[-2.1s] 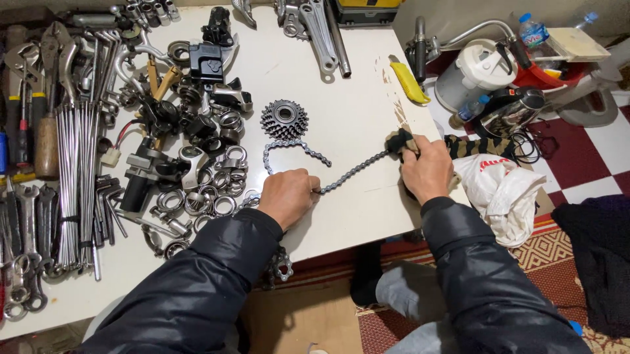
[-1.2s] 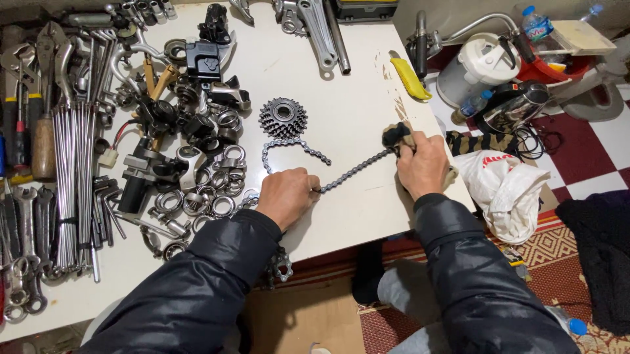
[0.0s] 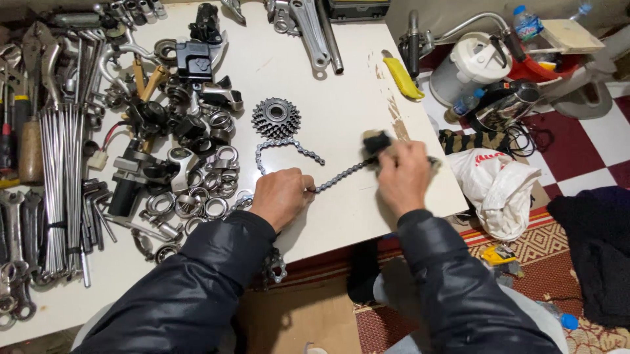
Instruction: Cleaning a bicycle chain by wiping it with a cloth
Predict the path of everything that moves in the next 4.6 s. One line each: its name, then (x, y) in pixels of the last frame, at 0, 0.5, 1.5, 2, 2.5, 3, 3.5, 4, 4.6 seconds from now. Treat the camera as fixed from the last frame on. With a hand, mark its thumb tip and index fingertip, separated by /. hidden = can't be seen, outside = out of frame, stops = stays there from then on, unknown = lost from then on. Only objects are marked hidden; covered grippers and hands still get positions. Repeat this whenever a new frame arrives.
metal bicycle chain: (321, 187) (322, 186) (322, 188) (320, 186) (304, 180) (302, 183) (295, 182) (269, 185) (260, 205)
camouflage wiping cloth: (386, 149) (384, 157) (384, 158) (370, 164) (380, 163) (348, 169) (336, 177) (333, 175) (355, 176)
left hand: (310, 194)/(308, 193) (309, 194)/(309, 193) (310, 195)/(309, 194) (311, 197)/(310, 188) (295, 188)/(294, 179) (299, 190)/(299, 183) (290, 189)/(290, 173) (276, 230)/(240, 206) (240, 226)/(235, 219)
right hand: (383, 157)/(385, 153) (390, 163)/(380, 149) (387, 167)/(376, 148) (366, 172)/(359, 158) (380, 169)/(371, 152) (351, 175)/(335, 158) (336, 192)/(319, 166) (331, 183)/(319, 164) (354, 181)/(341, 170)

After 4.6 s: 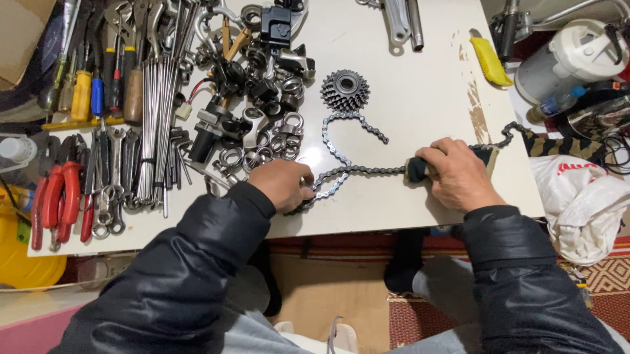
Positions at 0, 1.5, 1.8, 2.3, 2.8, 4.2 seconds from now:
metal bicycle chain: (330, 177) (332, 180) (335, 183) (320, 194) (318, 189) (343, 198)
camouflage wiping cloth: (433, 166) (392, 171) (405, 182) (423, 189) (438, 181) (419, 183)
left hand: (309, 192)/(306, 185) (322, 211)/(320, 180) (322, 210)/(314, 183) (317, 182)/(303, 186) (302, 166)/(298, 163) (324, 182)/(325, 181)
right hand: (431, 171)/(419, 157) (390, 184)/(374, 155) (399, 188)/(383, 169) (421, 195)/(392, 186) (443, 188)/(419, 175) (416, 194)/(397, 175)

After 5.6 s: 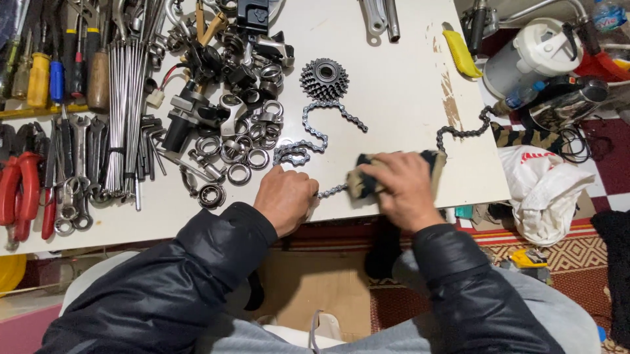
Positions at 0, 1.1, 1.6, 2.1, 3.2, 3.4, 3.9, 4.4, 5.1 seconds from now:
metal bicycle chain: (321, 194) (318, 191) (325, 192) (323, 191) (316, 193) (329, 185) (322, 154) (324, 151) (343, 179)
camouflage wiping cloth: (384, 177) (358, 190) (375, 182) (388, 177) (415, 161) (416, 161) (388, 178) (384, 174) (394, 168)
left hand: (314, 198)/(309, 197) (314, 198)/(310, 199) (316, 198)/(312, 197) (310, 195)/(308, 196) (302, 200)/(300, 194) (324, 195)/(321, 176) (345, 180)/(341, 180) (337, 186)/(332, 182) (333, 187)/(328, 181)
right hand: (380, 185)/(362, 169) (354, 200)/(332, 187) (376, 193)/(357, 175) (391, 185)/(370, 165) (417, 175)/(408, 152) (415, 173)/(412, 150) (382, 184)/(369, 164) (374, 183)/(360, 165) (397, 177)/(382, 158)

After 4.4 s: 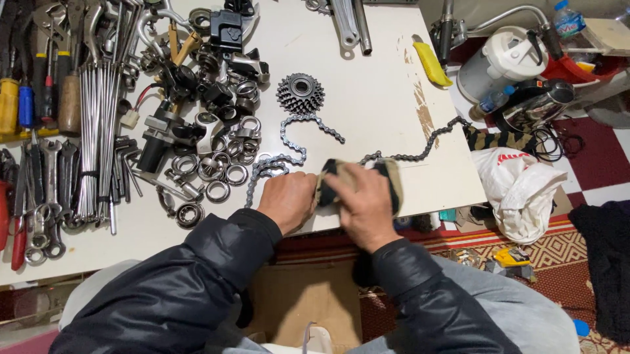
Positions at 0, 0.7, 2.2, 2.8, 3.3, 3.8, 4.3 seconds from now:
metal bicycle chain: (295, 163) (316, 189) (315, 188) (295, 164) stops
camouflage wiping cloth: (354, 182) (364, 175) (403, 163) (361, 181) stops
left hand: (311, 197)/(306, 193) (307, 197)/(303, 192) (305, 196)/(300, 190) (319, 185)/(321, 172) (324, 197)/(324, 183) (328, 196)/(321, 192) (327, 195)/(322, 191)
right hand: (345, 191)/(330, 174) (368, 184)/(352, 166) (399, 178)/(390, 152) (367, 193)/(346, 174) (358, 191)/(344, 173) (358, 194)/(343, 175) (357, 192)/(341, 178)

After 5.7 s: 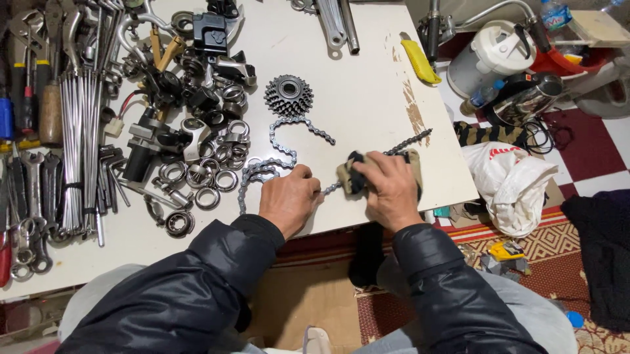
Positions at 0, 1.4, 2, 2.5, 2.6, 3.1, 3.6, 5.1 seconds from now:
camouflage wiping cloth: (372, 174) (386, 171) (421, 152) (432, 150) (425, 151) (422, 152) (398, 168) (396, 176)
left hand: (318, 196)/(315, 194) (348, 189)/(344, 183) (344, 184)/(353, 181) stops
right hand: (371, 177)/(355, 166) (389, 181)/(377, 163) (424, 165)/(417, 144) (434, 162)/(429, 140) (427, 166)/(422, 143) (425, 165)/(420, 143) (398, 179)/(386, 160) (398, 184)/(382, 162)

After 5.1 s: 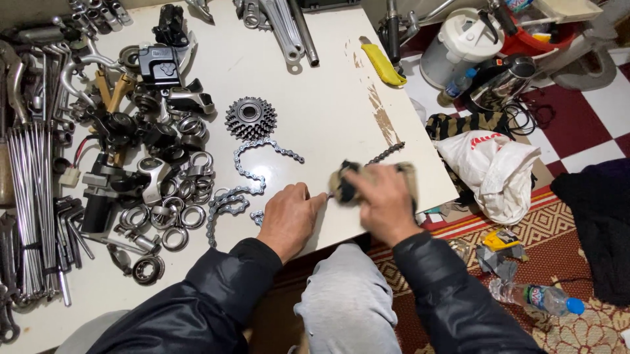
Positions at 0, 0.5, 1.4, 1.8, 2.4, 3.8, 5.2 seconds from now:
camouflage wiping cloth: (362, 184) (374, 162) (356, 187) (381, 161) (372, 156) (385, 159) (342, 188)
left hand: (314, 202)/(322, 200) (313, 203)/(322, 202) (315, 202)/(321, 201) (314, 203)/(321, 204) (312, 203)/(325, 202) (302, 199)/(301, 195) (302, 199)/(297, 199)
right hand: (366, 191)/(346, 172) (380, 174)/(366, 152) (361, 191)/(342, 174) (387, 175)/(377, 152) (373, 166)/(360, 146) (388, 171)/(381, 148) (328, 206)/(315, 177)

